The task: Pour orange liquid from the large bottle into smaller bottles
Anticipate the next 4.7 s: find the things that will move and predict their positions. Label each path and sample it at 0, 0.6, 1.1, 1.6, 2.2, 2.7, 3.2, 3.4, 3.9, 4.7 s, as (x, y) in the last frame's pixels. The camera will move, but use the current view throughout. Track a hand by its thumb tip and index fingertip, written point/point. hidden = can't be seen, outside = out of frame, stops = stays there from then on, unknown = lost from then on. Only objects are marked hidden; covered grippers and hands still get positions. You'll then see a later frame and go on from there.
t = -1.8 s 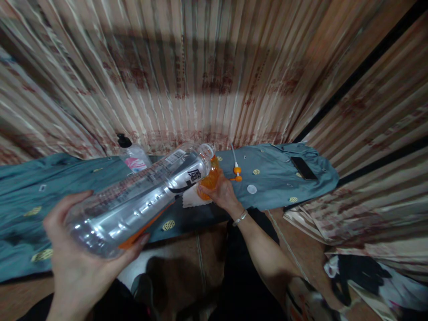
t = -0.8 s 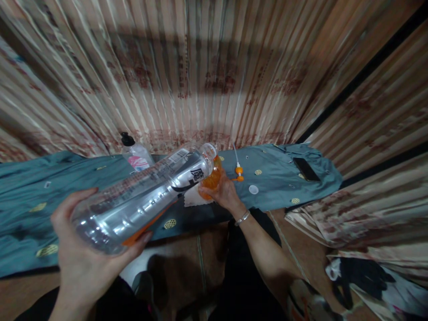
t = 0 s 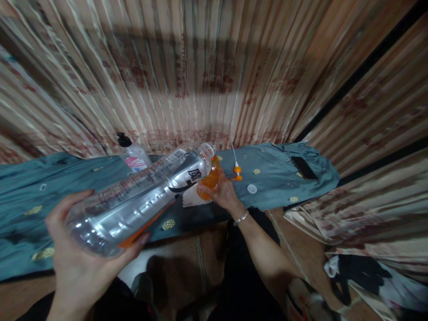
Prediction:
large clear plastic bottle with silver label: (139, 200) (138, 200) (137, 199) (137, 198) (137, 199) (137, 198) (138, 198) (139, 198) (149, 195) (153, 192)
left hand: (147, 235)/(83, 190) (147, 233)/(82, 189) (147, 233)/(82, 187) (147, 230)/(81, 185) (146, 230)/(78, 183) (146, 231)/(80, 185) (147, 232)/(82, 186) (147, 230)/(86, 185) (150, 229)/(94, 187) (154, 225)/(101, 186)

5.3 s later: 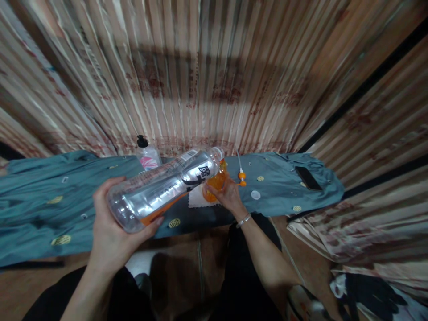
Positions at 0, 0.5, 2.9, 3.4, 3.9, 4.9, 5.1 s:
left hand: (163, 215)/(122, 176) (161, 216)/(121, 176) (162, 215)/(117, 171) stops

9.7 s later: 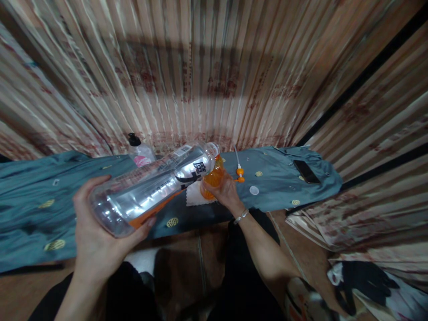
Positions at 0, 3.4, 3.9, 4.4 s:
large clear plastic bottle with silver label: (155, 189) hidden (160, 181) (159, 182)

